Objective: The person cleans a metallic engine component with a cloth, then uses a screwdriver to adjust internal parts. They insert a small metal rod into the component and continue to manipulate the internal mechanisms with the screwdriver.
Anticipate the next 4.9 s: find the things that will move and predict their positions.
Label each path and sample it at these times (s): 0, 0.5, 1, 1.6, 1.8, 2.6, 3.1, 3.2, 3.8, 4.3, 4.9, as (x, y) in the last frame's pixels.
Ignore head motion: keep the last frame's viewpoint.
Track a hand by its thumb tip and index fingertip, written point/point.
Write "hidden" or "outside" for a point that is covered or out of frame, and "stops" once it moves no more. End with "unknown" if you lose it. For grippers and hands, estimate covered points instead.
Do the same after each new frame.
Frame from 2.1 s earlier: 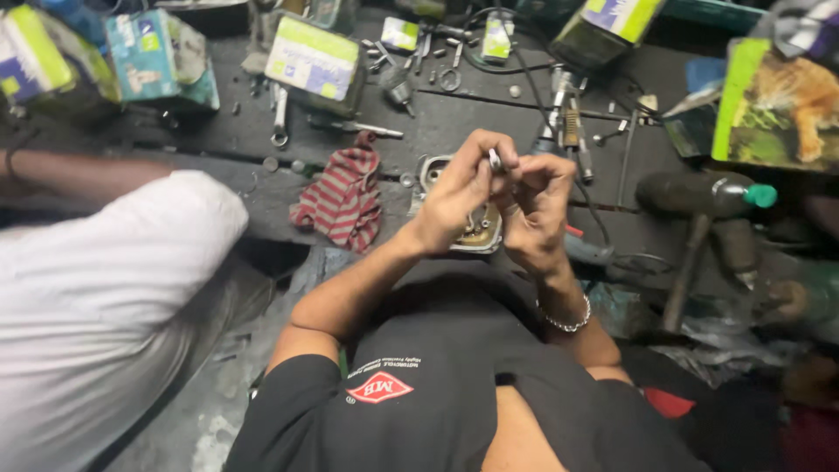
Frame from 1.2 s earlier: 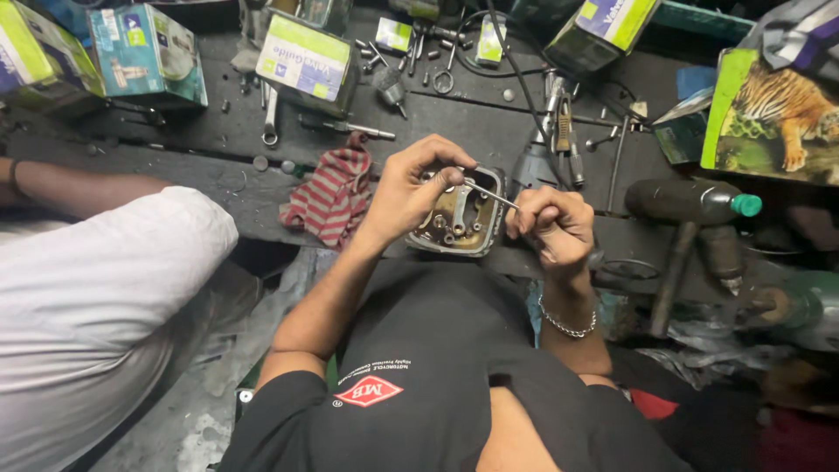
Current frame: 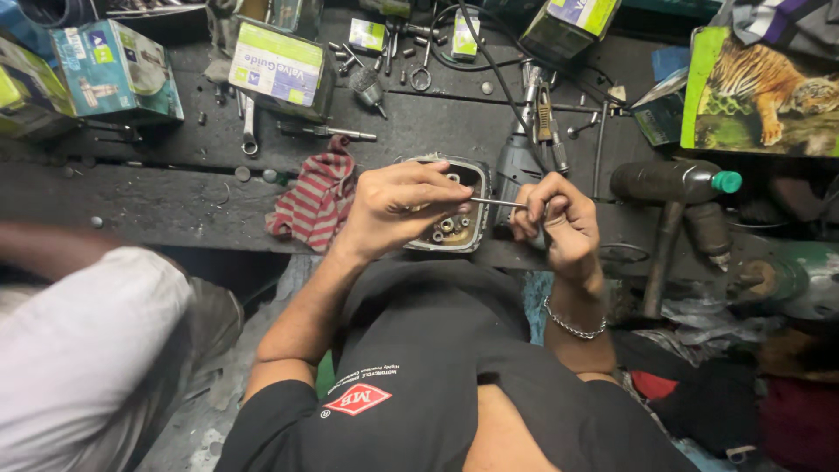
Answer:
thin metal rod (valve stem): (498, 203) (491, 212) (465, 202) (456, 205) (464, 199) (474, 199) (451, 194) (448, 199) (435, 199) stops
small metal sleeve (valve guide): hidden hidden (449, 182) (376, 148) (433, 171) (433, 176) (434, 178) (427, 187) (406, 174) (413, 185) (407, 180)
left hand: (453, 211)/(461, 190) (456, 224)/(472, 210) (458, 194)/(456, 176) (394, 167)/(396, 161) (434, 172)/(443, 162) (426, 213)/(459, 191) (432, 180)/(444, 178) (437, 195)/(445, 202) (412, 182)/(408, 177) (429, 198)/(430, 191) (416, 184)/(417, 183)
right hand: (556, 203)/(532, 220) (523, 231)/(510, 239) (483, 257)/(475, 233) (500, 278)/(471, 247) (503, 252)/(486, 242) (496, 215)/(502, 229) (479, 255)/(467, 235) (473, 259)/(462, 238) (466, 261)/(450, 234) stops

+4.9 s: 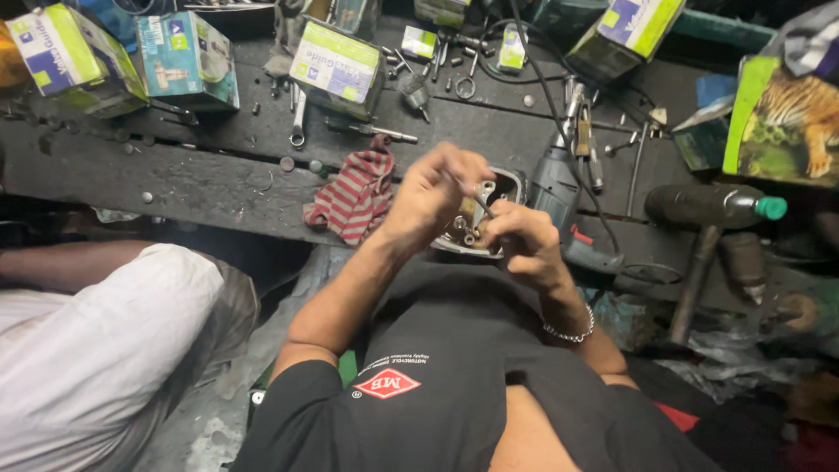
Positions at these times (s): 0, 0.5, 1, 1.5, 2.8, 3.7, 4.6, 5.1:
thin metal rod (valve stem): (480, 203) (468, 207) (471, 203) (466, 200) (515, 141) (387, 194) (501, 190) (471, 196)
small metal sleeve (valve guide): (454, 180) (457, 192) (464, 191) (457, 190) (388, 188) (339, 184) (386, 147) hidden
red striped rag: (353, 194) (353, 194) (353, 194) (353, 194) (353, 194) (367, 195) (364, 179) (356, 192)
left hand: (463, 184)/(462, 184) (466, 199)/(474, 200) (458, 195)/(476, 203) (470, 203)/(473, 210) (413, 191)/(400, 185) (376, 206)/(349, 196) (398, 175)/(388, 159) unknown
right hand: (501, 265)/(489, 242) (494, 259)/(480, 240) (492, 263)/(473, 232) (485, 253)/(481, 237) (515, 172)/(509, 162) (410, 214)/(395, 214) (522, 208)/(520, 213) (495, 218)/(488, 222)

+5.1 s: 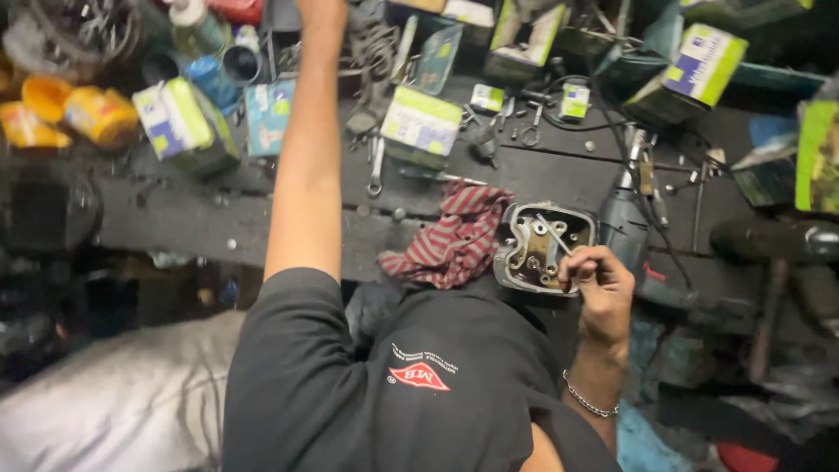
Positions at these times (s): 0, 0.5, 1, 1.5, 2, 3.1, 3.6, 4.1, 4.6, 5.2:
thin metal rod (valve stem): (557, 240) (579, 233) (548, 217) (518, 202) hidden (547, 201) (555, 268) (588, 221) (560, 213) (547, 221)
small metal sleeve (valve guide): hidden hidden hidden (480, 193) (499, 182) (520, 201) (367, 115) (451, 153) (524, 187) (523, 196)
gray cloth: hidden (398, 48) (498, 230) (523, 207) (539, 207) (571, 219) (431, 117) stops
right hand: (585, 261)/(573, 264) (606, 266)/(591, 263) (533, 248)/(532, 249) (548, 240)/(539, 235) (560, 242)/(575, 238) (565, 258)/(555, 243) (569, 274)/(581, 283) (622, 247)/(609, 255) (602, 233)/(593, 250) (585, 265)/(570, 259)

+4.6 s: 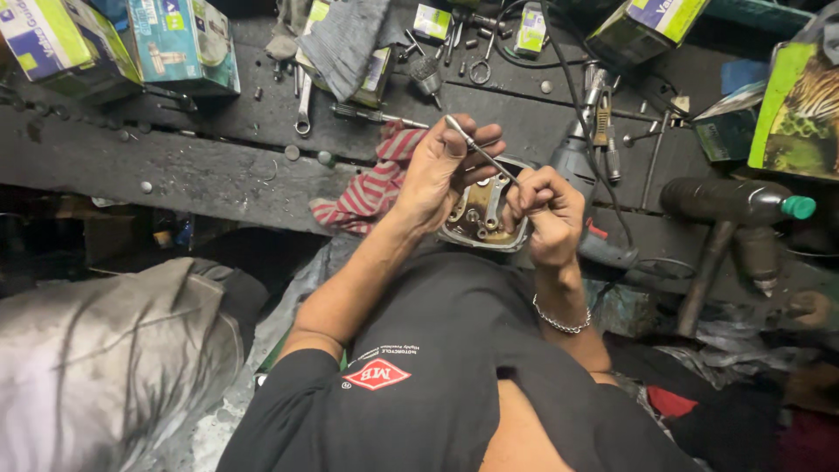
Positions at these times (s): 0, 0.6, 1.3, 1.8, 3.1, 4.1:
thin metal rod (valve stem): (493, 160) (480, 168) (486, 180) hidden (492, 196) (493, 220)
small metal sleeve (valve guide): (458, 128) (455, 138) (474, 161) (517, 265) (462, 179) hidden
left hand: (451, 134)/(470, 127) (479, 158)/(483, 165) (476, 166)/(479, 163) (530, 293)/(534, 248) (463, 190)/(475, 165) (457, 228)/(473, 211)
right hand: (533, 184)/(525, 202) (518, 218)/(500, 211) (514, 221)/(496, 212) (501, 229)/(571, 228) (532, 199)/(518, 221) (528, 225)/(518, 238)

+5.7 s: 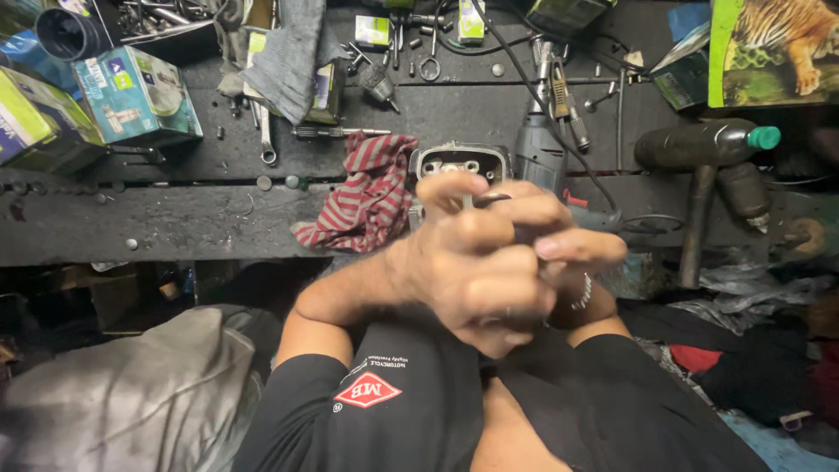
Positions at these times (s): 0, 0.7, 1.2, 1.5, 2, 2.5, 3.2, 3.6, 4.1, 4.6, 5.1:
thin metal rod (valve stem): hidden (464, 177) (467, 179) (455, 189) (448, 183) (502, 209) (467, 169) (467, 173) (469, 178) (472, 183) (458, 194)
small metal sleeve (valve guide): hidden (423, 171) (432, 172) (427, 179) (412, 161) (458, 223) (432, 158) (435, 162) (434, 171) (428, 179) (433, 183)
left hand: (566, 301)/(564, 262) (434, 180)/(435, 162) (434, 181)/(432, 161) (447, 200)/(445, 174) (436, 181)/(429, 134) (474, 252)/(489, 182) (423, 161)/(426, 143) (429, 161)/(432, 153) (435, 182)/(439, 157) (441, 187)/(443, 167) (439, 195)/(436, 162)
right hand: (505, 222)/(493, 208) (509, 178)/(498, 195) (510, 172)/(502, 195) (488, 193)/(476, 202) (468, 204)/(468, 207) (472, 201)/(507, 187) (511, 175)/(500, 194) (501, 174)/(498, 195) (509, 173)/(506, 197) (519, 170)/(508, 193) (482, 212)/(478, 213)

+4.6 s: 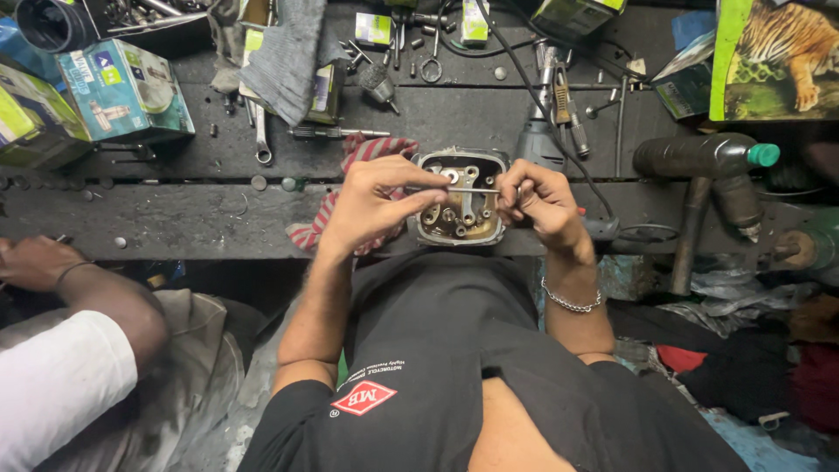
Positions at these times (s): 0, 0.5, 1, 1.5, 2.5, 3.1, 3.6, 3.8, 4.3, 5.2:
thin metal rod (valve stem): (473, 191) (459, 203) (435, 187) (442, 198) (428, 182) (430, 171) (433, 190) (434, 192) (440, 177) (462, 96)
small metal sleeve (valve guide): (430, 187) (434, 191) (399, 161) (435, 193) (423, 178) (427, 167) (424, 181) (416, 172) (433, 174) hidden
left hand: (442, 196)/(445, 175) (440, 203)/(439, 171) (412, 169)/(412, 159) (449, 208)/(449, 199) (425, 185)/(435, 192) (425, 177)/(447, 170) (438, 193)/(430, 178) (437, 186)/(449, 193) (429, 177)/(448, 183) (380, 266)/(395, 256)
right hand: (522, 180)/(509, 201) (483, 221)/(479, 222) (475, 231)/(460, 222) (474, 231)/(462, 224) (470, 223)/(459, 213) (469, 224)/(448, 208) (455, 217)/(453, 216) (454, 219)/(450, 215) (457, 208)/(460, 209) (476, 144)/(470, 138)

